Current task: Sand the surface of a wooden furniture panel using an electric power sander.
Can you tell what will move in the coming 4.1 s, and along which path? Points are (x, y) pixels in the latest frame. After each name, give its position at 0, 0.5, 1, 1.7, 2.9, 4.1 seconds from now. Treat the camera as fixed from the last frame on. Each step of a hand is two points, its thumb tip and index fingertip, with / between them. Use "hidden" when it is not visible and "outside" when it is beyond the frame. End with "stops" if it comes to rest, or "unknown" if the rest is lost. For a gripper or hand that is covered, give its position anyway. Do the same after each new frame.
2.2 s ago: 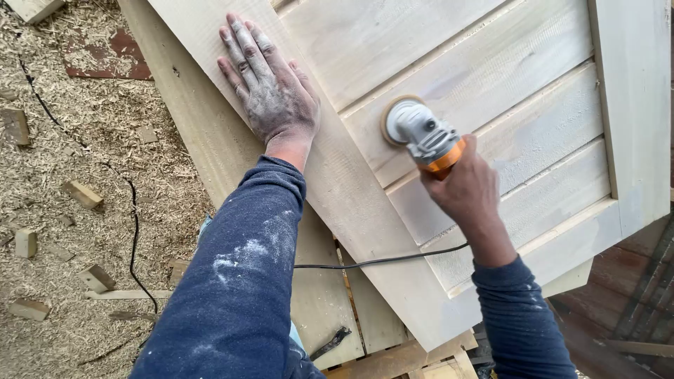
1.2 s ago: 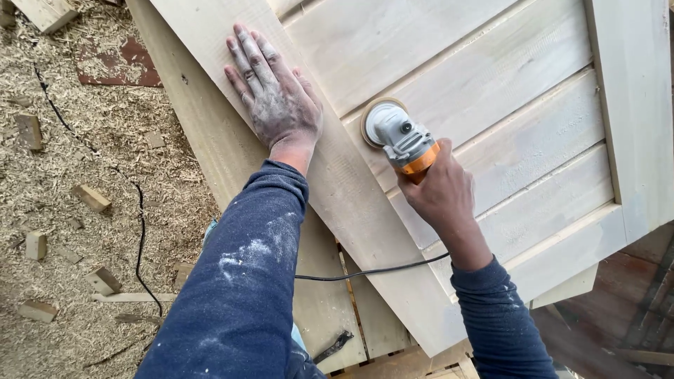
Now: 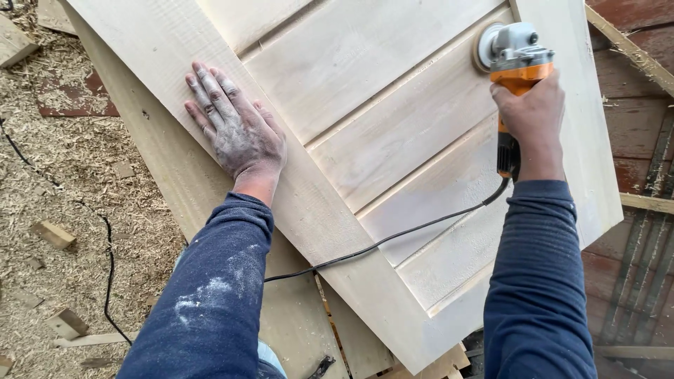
orange and grey electric sander: (518, 72) (453, 144) (403, 189) (524, 103) (470, 155) (438, 204)
right hand: (493, 88)/(530, 78) (435, 165)/(470, 149) (397, 215)/(423, 191) (498, 121)/(535, 106) (452, 175)/(486, 163) (407, 210)/(432, 185)

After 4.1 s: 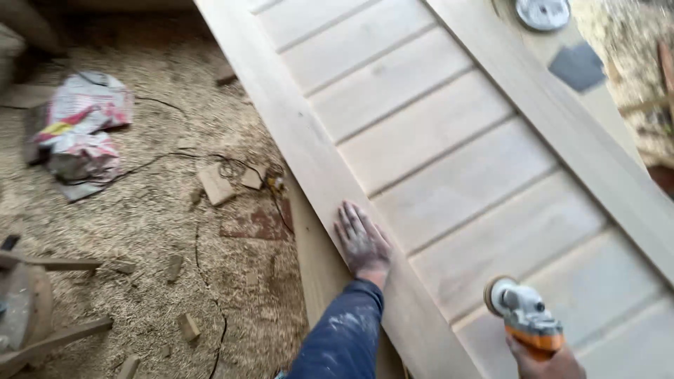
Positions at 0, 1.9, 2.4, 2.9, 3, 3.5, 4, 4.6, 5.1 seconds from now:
orange and grey electric sander: (529, 322) outside outside outside outside outside (514, 350) (517, 374) outside
left hand: (370, 219)/(347, 198) outside outside outside outside outside (427, 338)/(397, 333) stops
right hand: (496, 324)/(519, 303) outside unknown

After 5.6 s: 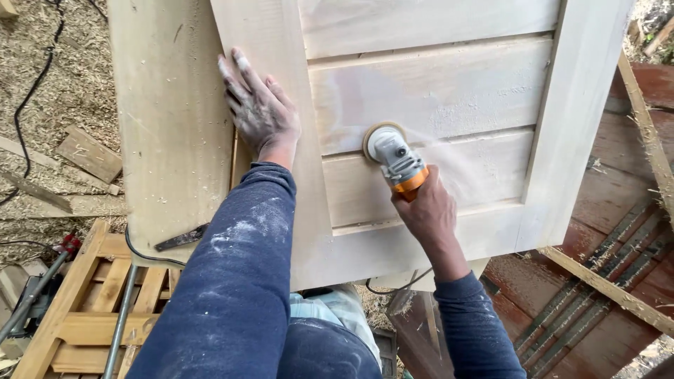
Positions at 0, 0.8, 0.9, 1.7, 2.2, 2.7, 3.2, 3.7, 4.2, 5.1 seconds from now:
orange and grey electric sander: (400, 168) (433, 157) (401, 157) (438, 166) (493, 153) (535, 144) (547, 76) (528, 150) (521, 95) (367, 106)
right hand: (394, 196)/(423, 172) (421, 183)/(454, 166) (397, 184)/(425, 163) (430, 191)/(461, 172) (477, 172)/(512, 161) (513, 162)/(546, 158) (521, 98)/(557, 91) (503, 162)/(537, 159) (494, 115)/(529, 106) (364, 138)/(392, 115)

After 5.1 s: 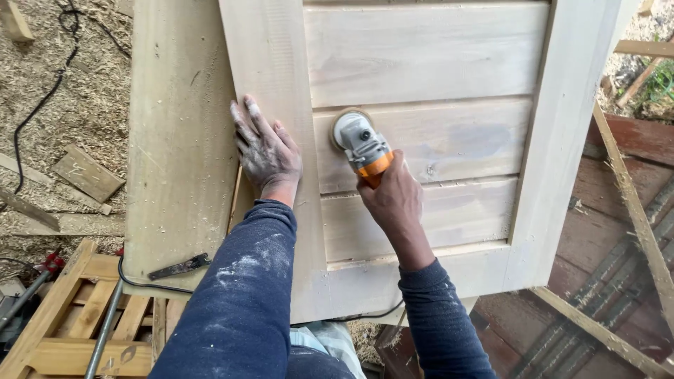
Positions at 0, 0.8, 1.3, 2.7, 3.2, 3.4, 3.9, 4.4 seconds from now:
orange and grey electric sander: (366, 153) (485, 149) (491, 161) (396, 160) (387, 187) (413, 186) (407, 169) (381, 192)
right hand: (362, 181)/(389, 162) (464, 168)/(496, 161) (467, 174)/(499, 172) (391, 184)/(425, 165) (388, 216)/(411, 192) (411, 212)/(437, 190) (399, 196)/(433, 177) (380, 217)/(403, 198)

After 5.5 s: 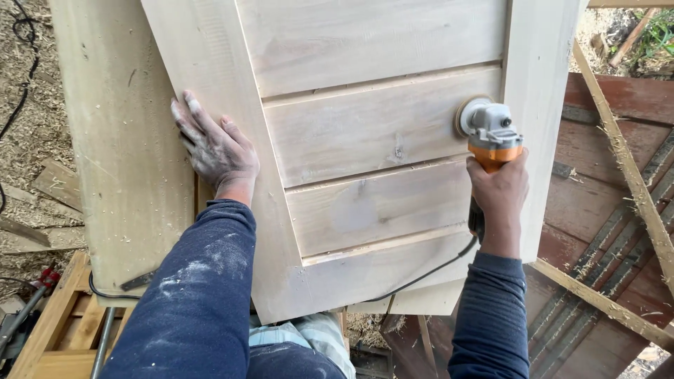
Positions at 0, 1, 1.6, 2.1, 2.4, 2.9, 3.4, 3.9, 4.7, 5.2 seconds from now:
orange and grey electric sander: (492, 139) (473, 162) (469, 152) (494, 123) (434, 136) (387, 128) (398, 174) (326, 179) (316, 220) (322, 257)
right hand: (469, 160)/(504, 152) (450, 183)/(485, 175) (452, 176)/(487, 164) (470, 144)/(506, 135) (427, 160)/(460, 146) (375, 158)/(411, 138) (385, 201)/(417, 183) (316, 206)/(347, 188) (307, 245)/(334, 226) (315, 282)/(342, 263)

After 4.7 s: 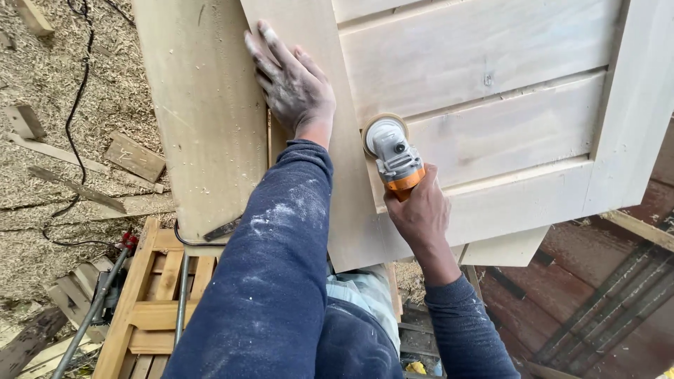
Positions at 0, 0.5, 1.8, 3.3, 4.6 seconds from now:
orange and grey electric sander: (397, 162) (401, 203) (446, 194) (580, 160) (458, 145)
left hand: (296, 49)/(257, 23) (295, 47)/(258, 22) (284, 45)/(252, 19) (595, 182)/(549, 180) (469, 165)/(459, 157)
right hand: (389, 189)/(418, 167) (394, 229)/(423, 209) (443, 223)/(467, 203) (574, 185)/(603, 180) (449, 176)/(488, 158)

